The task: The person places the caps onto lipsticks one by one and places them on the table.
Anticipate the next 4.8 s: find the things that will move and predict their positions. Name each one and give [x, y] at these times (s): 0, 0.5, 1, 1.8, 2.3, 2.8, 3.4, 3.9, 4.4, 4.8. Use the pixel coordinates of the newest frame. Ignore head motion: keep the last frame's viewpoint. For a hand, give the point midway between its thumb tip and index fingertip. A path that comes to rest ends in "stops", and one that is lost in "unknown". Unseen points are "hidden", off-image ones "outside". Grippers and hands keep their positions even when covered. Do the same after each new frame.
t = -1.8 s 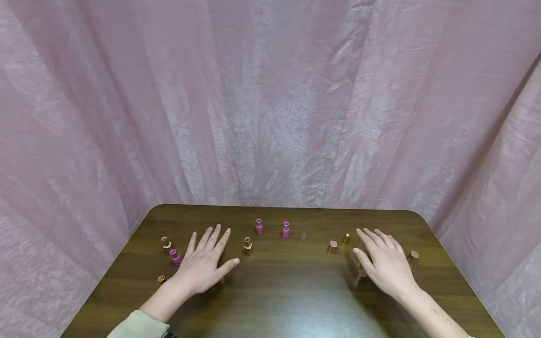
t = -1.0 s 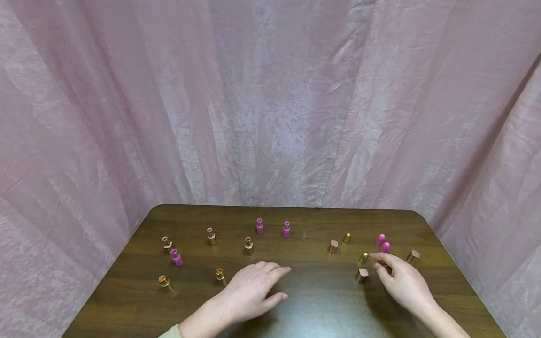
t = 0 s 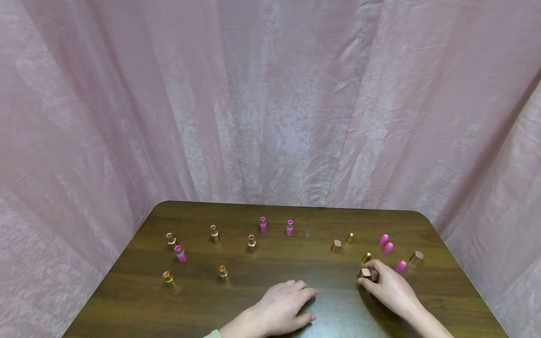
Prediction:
rose gold square lipstick cap: [364, 275] [364, 275] [360, 274] [347, 279] [349, 281] [349, 280] [346, 268] [341, 264] [330, 266] [321, 267]
rose gold lipstick tube: [252, 244] [252, 244] [252, 244] [252, 244] [252, 244] [257, 239] [278, 246] [279, 259] [287, 268] [291, 269]
left hand: [313, 302] [293, 280] [247, 237] [247, 246] [249, 246] [254, 242] [274, 251] [275, 260] [282, 269] [286, 271]
right hand: [357, 272] [358, 274] [352, 272] [342, 278] [343, 279] [343, 277] [341, 266] [336, 263] [325, 263] [316, 266]

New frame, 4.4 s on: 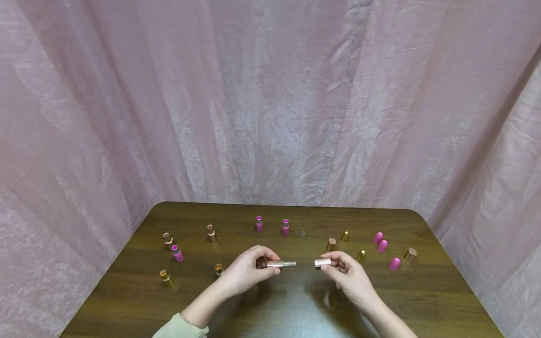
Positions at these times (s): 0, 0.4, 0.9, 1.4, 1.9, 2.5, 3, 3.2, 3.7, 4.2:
rose gold square lipstick cap: [323, 263] [314, 264] [309, 267] [306, 268] [304, 269] [302, 270] [301, 271] [300, 273] [303, 264] [306, 246]
rose gold lipstick tube: [281, 265] [286, 266] [287, 268] [286, 269] [286, 269] [286, 270] [286, 272] [289, 276] [298, 272] [304, 254]
left hand: [276, 266] [281, 268] [284, 269] [284, 271] [286, 272] [287, 272] [287, 274] [289, 277] [296, 272] [301, 252]
right hand: [319, 260] [310, 263] [305, 265] [303, 267] [300, 268] [299, 270] [298, 272] [297, 270] [311, 262] [334, 272]

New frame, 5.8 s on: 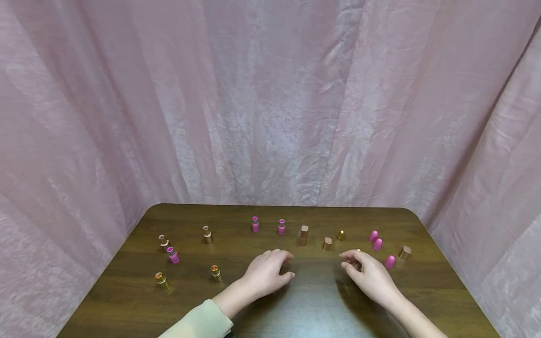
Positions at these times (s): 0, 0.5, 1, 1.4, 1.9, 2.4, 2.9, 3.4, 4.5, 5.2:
rose gold square lipstick cap: [327, 243] [327, 243] [327, 242] [327, 241] [325, 255] [325, 263] [325, 269] stops
rose gold lipstick tube: [164, 243] [164, 243] [164, 243] [164, 243] [164, 243] [164, 243] [164, 243] [164, 243] [160, 241] [146, 226]
left hand: [290, 265] [279, 283] [272, 292] [269, 290] [225, 249] [160, 226] [147, 243] [157, 245] [160, 246] [147, 230]
right hand: [338, 259] [330, 247] [324, 243] [323, 246] [320, 258] [321, 264] [321, 269] stops

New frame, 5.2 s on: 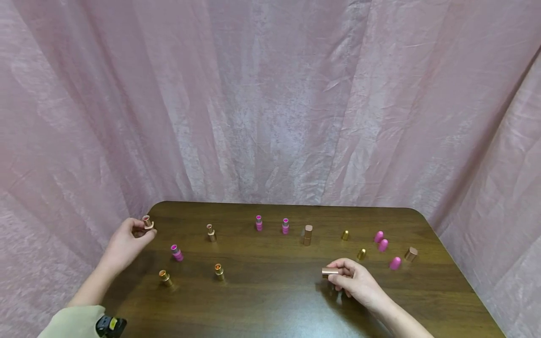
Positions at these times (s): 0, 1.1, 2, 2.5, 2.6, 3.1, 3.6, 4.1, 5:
rose gold square lipstick cap: [330, 271] [333, 273] [324, 272] [312, 272] [311, 273] [307, 274] [306, 275] [308, 270] [298, 235]
rose gold lipstick tube: [149, 224] [262, 257] [282, 272] [289, 273] [289, 274] [289, 274] [289, 275] [300, 279] [297, 242]
left hand: [150, 228] [256, 262] [276, 273] [284, 276] [284, 276] [287, 276] [289, 278] [299, 281] [294, 244]
right hand: [324, 272] [328, 272] [319, 272] [308, 273] [307, 273] [304, 274] [302, 275] [303, 268] [330, 271]

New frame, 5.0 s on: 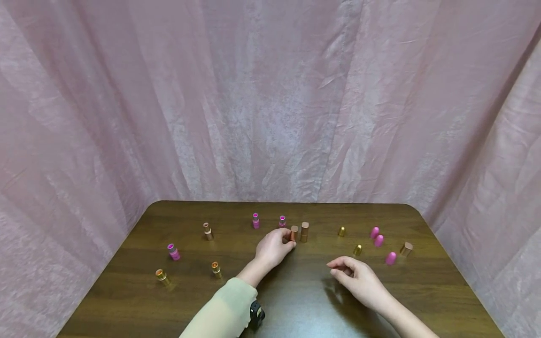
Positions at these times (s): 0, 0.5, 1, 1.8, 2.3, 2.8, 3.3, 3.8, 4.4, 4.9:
rose gold square lipstick cap: [407, 249] [407, 249] [407, 249] [406, 248] [406, 247] [407, 244] [378, 234] [330, 250] [315, 266] [313, 270]
left hand: [291, 241] [292, 237] [287, 240] [283, 289] [284, 301] [282, 302] [266, 286] [222, 244] [198, 221] [205, 226]
right hand: [326, 268] [328, 270] [332, 269] [374, 247] [404, 238] [400, 244] [371, 231] [327, 250] [310, 266] [308, 267]

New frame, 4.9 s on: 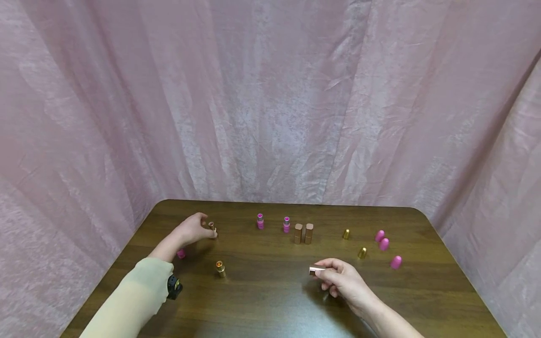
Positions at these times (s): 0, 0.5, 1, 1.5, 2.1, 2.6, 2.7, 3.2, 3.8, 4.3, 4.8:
rose gold square lipstick cap: [317, 271] [317, 271] [317, 272] [320, 271] [323, 269] [326, 266] [327, 265] [326, 265] [322, 268] [311, 269] [307, 271]
rose gold lipstick tube: [212, 230] [212, 230] [213, 229] [215, 228] [230, 220] [248, 235] [251, 240] [262, 257] [280, 267] [288, 270] [289, 269]
left hand: [210, 225] [212, 236] [213, 238] [215, 236] [226, 223] [244, 238] [246, 242] [255, 259] [274, 269] [283, 271] [286, 272]
right hand: [312, 268] [311, 268] [312, 269] [314, 269] [317, 267] [322, 264] [322, 264] [321, 263] [317, 266] [306, 270] [302, 270]

